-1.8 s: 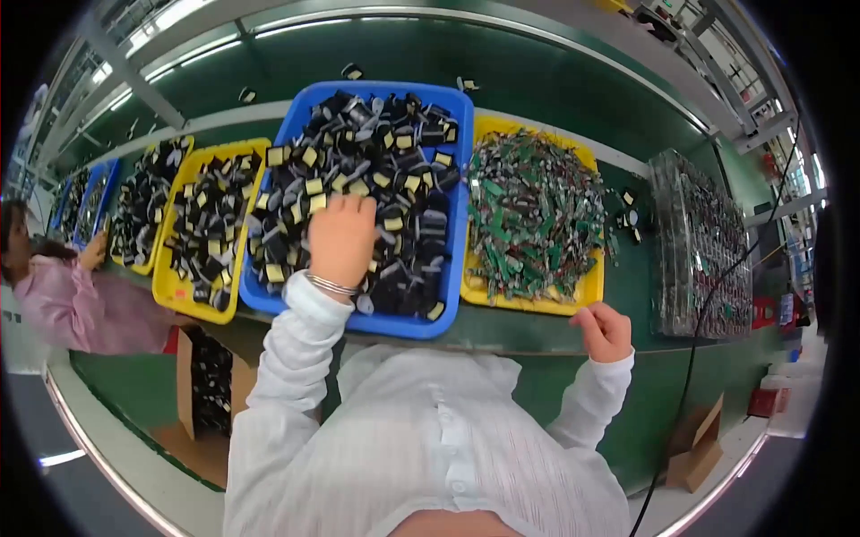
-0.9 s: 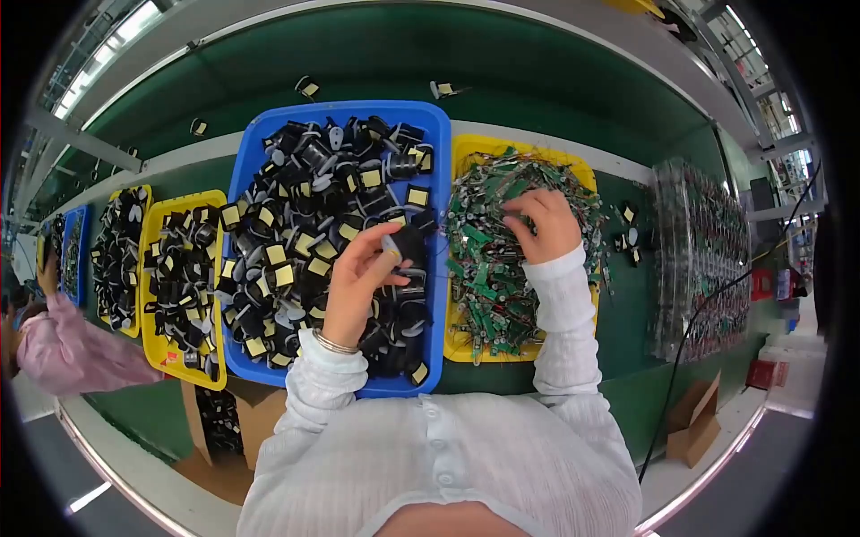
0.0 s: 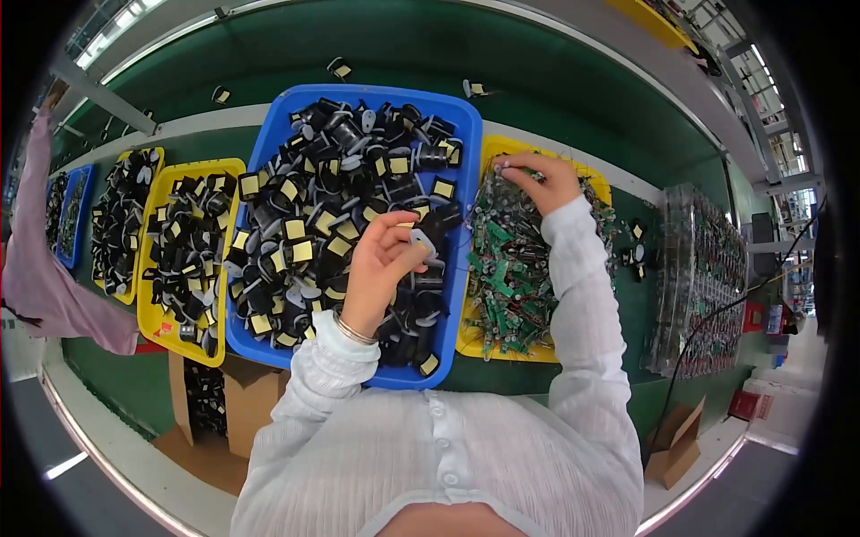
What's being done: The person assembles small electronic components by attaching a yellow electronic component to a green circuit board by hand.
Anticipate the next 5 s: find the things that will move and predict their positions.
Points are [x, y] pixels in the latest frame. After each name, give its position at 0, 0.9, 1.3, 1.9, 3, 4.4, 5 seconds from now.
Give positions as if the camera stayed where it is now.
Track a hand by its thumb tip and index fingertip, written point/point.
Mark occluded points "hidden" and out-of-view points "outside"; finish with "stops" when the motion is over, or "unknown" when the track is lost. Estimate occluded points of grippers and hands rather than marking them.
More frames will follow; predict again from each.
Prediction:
black plastic component with grey cap and yellow pad: [427, 239] [466, 264] [466, 262] [463, 257] [463, 267] [475, 246] [476, 242]
small green circuit board with wires: [503, 170] [485, 275] [485, 276] [487, 285] [473, 301] [492, 258] [494, 256]
left hand: [419, 247]/[416, 218] [457, 291]/[456, 261] [453, 284]/[456, 265] [448, 283]/[450, 260] [445, 289]/[449, 273] [468, 270]/[462, 251] [469, 277]/[465, 256]
right hand: [510, 176]/[501, 161] [473, 286]/[483, 264] [477, 277]/[487, 270] [474, 280]/[483, 274] [457, 296]/[468, 280] [486, 257]/[491, 251] [489, 258]/[494, 253]

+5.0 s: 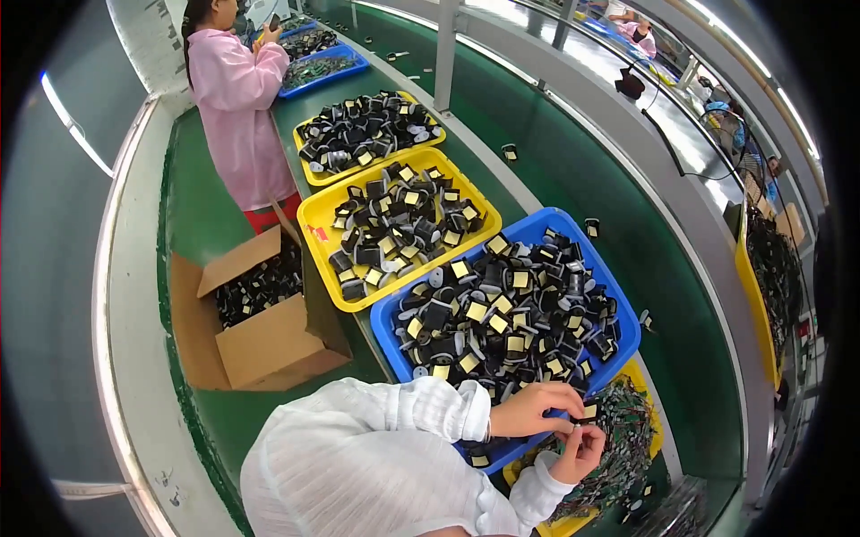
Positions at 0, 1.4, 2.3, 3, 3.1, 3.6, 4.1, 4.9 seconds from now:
black plastic component with grey cap and yellow pad: [585, 413] [579, 414] [576, 416] [577, 417] [577, 417] [569, 417] [562, 412] [568, 419]
small green circuit board with wires: [580, 430] [568, 429] [565, 437] [570, 446] [570, 446] [560, 433] [554, 429] [560, 434]
left hand: [568, 429]/[576, 415] [560, 426]/[570, 414] [555, 430]/[571, 416] [555, 430]/[569, 418] [554, 430]/[569, 418] [559, 416]/[567, 413] [555, 407]/[560, 407] [552, 423]/[567, 414]
right hand: [578, 428]/[581, 428] [564, 429]/[567, 430] [561, 435]/[566, 437] [567, 435]/[573, 442] [567, 436]/[573, 442] [554, 431]/[560, 430] [548, 427]/[558, 425] [555, 433]/[562, 431]

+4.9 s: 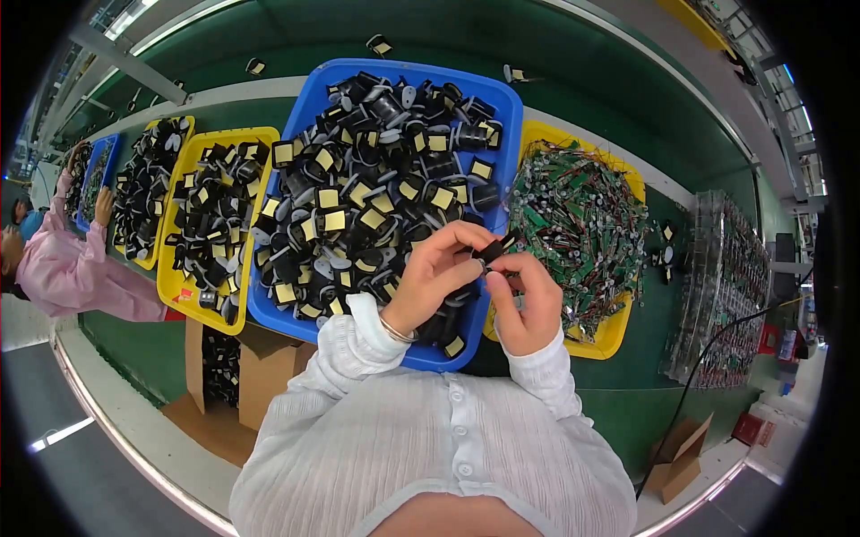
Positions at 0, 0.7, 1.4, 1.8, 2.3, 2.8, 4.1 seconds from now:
black plastic component with grey cap and yellow pad: [493, 250] [492, 251] [498, 261] [498, 254] [484, 266] stops
left hand: [478, 268]/[486, 247] [477, 261]/[483, 249] [475, 271]/[482, 262] [493, 279]/[496, 248] [479, 274]/[492, 236] [484, 277]/[498, 243] [479, 267]/[499, 233]
right hand: [492, 276]/[497, 269] [485, 282]/[492, 269] [489, 289]/[496, 281] [501, 282]/[504, 268] [511, 297]/[517, 281] [511, 285]/[518, 276] [500, 289]/[503, 286]

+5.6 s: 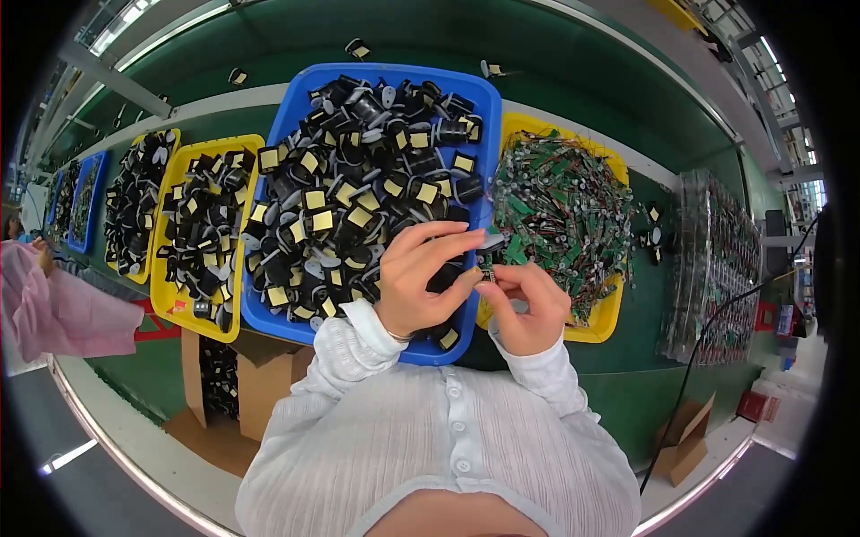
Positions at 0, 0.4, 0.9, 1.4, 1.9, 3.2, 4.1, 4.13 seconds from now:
black plastic component with grey cap and yellow pad: [489, 252] [488, 252] [482, 261] [473, 275] [541, 255] [562, 95] stops
small green circuit board with wires: [488, 270] [487, 268] [482, 279] [483, 287] [539, 281] [570, 104] stops
left hand: [469, 267]/[477, 238] [460, 260]/[471, 237] [478, 286]/[491, 237] [473, 306]/[483, 257] [430, 284]/[454, 260] [486, 338]/[438, 252] [382, 237]/[377, 234] [380, 232]/[373, 230]
right hand: [483, 283]/[498, 270] [482, 285]/[494, 271] [476, 292]/[487, 278] [472, 302]/[480, 284] [532, 290]/[548, 280] [511, 318]/[500, 296] [582, 303]/[582, 298] [586, 301]/[585, 296]

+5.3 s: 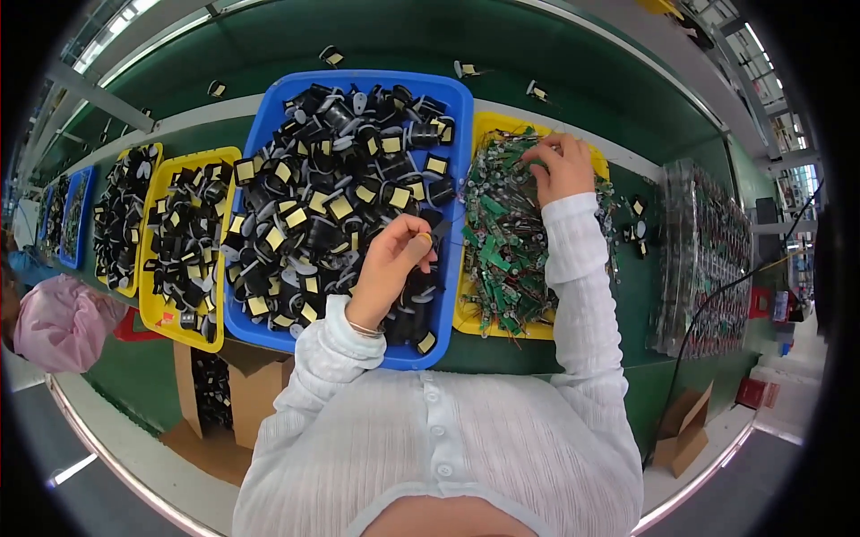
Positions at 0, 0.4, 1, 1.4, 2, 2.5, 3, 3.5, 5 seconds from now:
black plastic component with grey cap and yellow pad: [437, 234] [444, 241] [446, 241] [452, 246] [461, 248] [459, 245] [465, 248] [460, 257] [457, 257]
small green circuit board with wires: hidden hidden [548, 204] [473, 260] [479, 267] [480, 276] [480, 276] [460, 278] [473, 280]
left hand: [430, 239]/[433, 237] [420, 232]/[437, 237] [422, 235]/[437, 239] [436, 254]/[447, 237] [449, 279]/[452, 248] [452, 282]/[453, 258] [453, 286]/[457, 262] [447, 271]/[449, 262] [453, 285]/[448, 245]
right hand: [542, 170]/[531, 160] [536, 179]/[527, 166] [547, 196]/[548, 184] [477, 270]/[478, 261] [463, 266]/[474, 266] [461, 276]/[473, 280] [465, 274]/[473, 282] [458, 278]/[452, 272] [483, 277]/[467, 282]

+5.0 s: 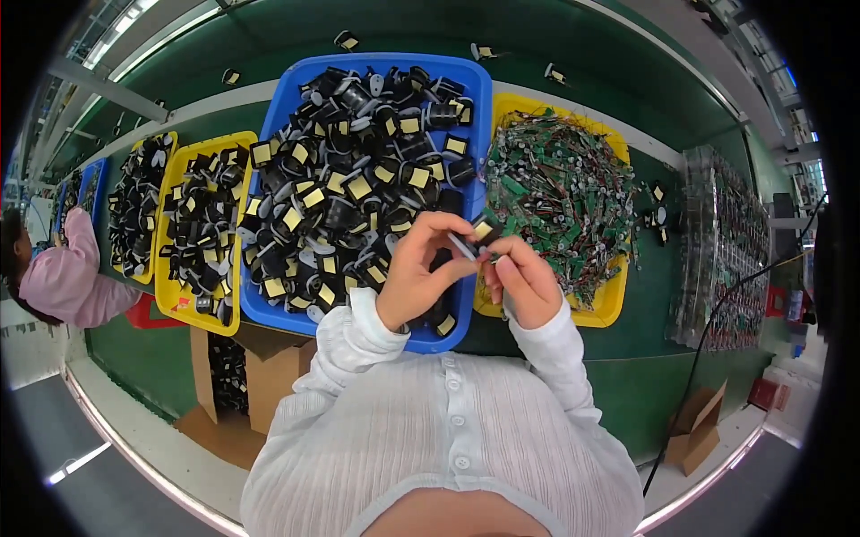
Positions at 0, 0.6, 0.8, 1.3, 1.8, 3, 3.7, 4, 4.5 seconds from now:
black plastic component with grey cap and yellow pad: [477, 235] [472, 268] [471, 266] [467, 262] [463, 260] [473, 251] [609, 100] [600, 96] [598, 87]
small green circuit board with wires: [493, 259] [492, 272] [488, 271] [481, 270] [478, 271] [483, 267] [617, 111] [607, 103] [606, 95]
left hand: [473, 264]/[468, 223] [462, 256]/[482, 248] [463, 252]/[480, 244] [464, 249]/[478, 242] [458, 258]/[469, 237] [476, 276]/[489, 222] [462, 240]/[462, 204] [459, 239]/[455, 234] [456, 229]/[447, 193]
right hand: [503, 256]/[487, 262] [499, 278]/[499, 266] [494, 274]/[496, 264] [488, 276]/[497, 267] [484, 274]/[483, 275] [487, 278]/[496, 273] [619, 117]/[620, 110] [606, 106]/[604, 100] [640, 166]/[640, 123]

